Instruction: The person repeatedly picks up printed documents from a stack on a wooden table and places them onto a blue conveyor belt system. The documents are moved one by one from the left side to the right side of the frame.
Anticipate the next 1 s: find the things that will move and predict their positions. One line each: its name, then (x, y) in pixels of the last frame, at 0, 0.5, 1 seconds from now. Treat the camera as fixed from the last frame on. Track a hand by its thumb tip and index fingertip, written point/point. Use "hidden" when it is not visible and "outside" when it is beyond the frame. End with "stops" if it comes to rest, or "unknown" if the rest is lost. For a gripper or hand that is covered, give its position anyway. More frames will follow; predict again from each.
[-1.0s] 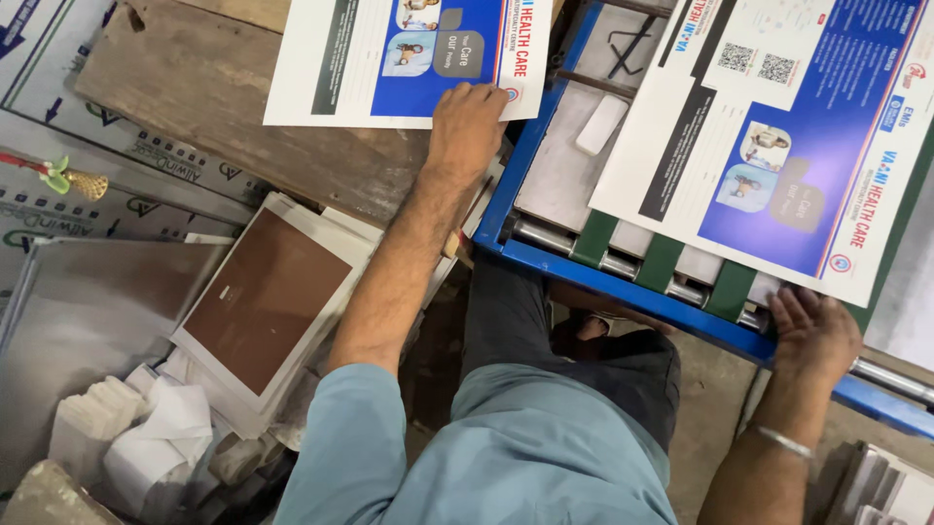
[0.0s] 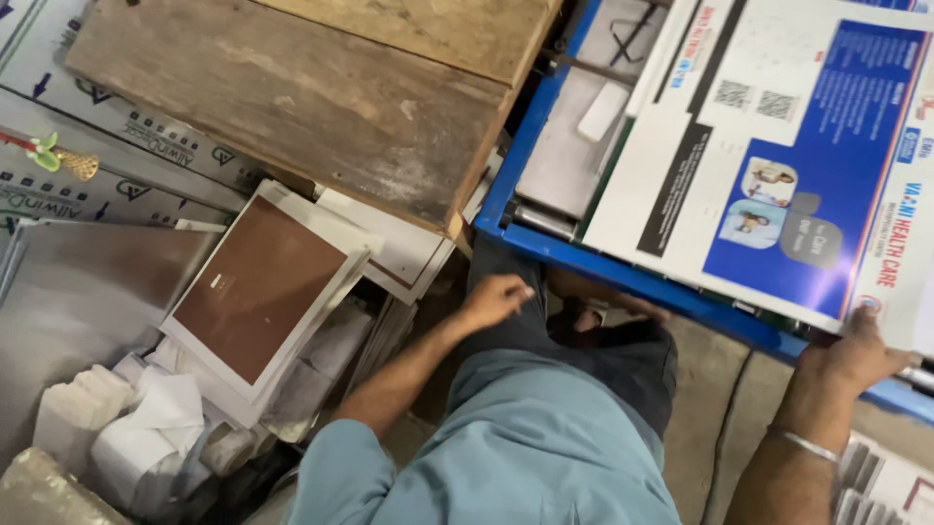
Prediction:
blue and white printed health care sheet: (788, 153) (746, 230) (729, 247)
blue and white printed health care sheet: (803, 86) (814, 61) (814, 61)
right hand: (868, 306)/(901, 299) (807, 382)/(823, 367) (791, 403)/(802, 390)

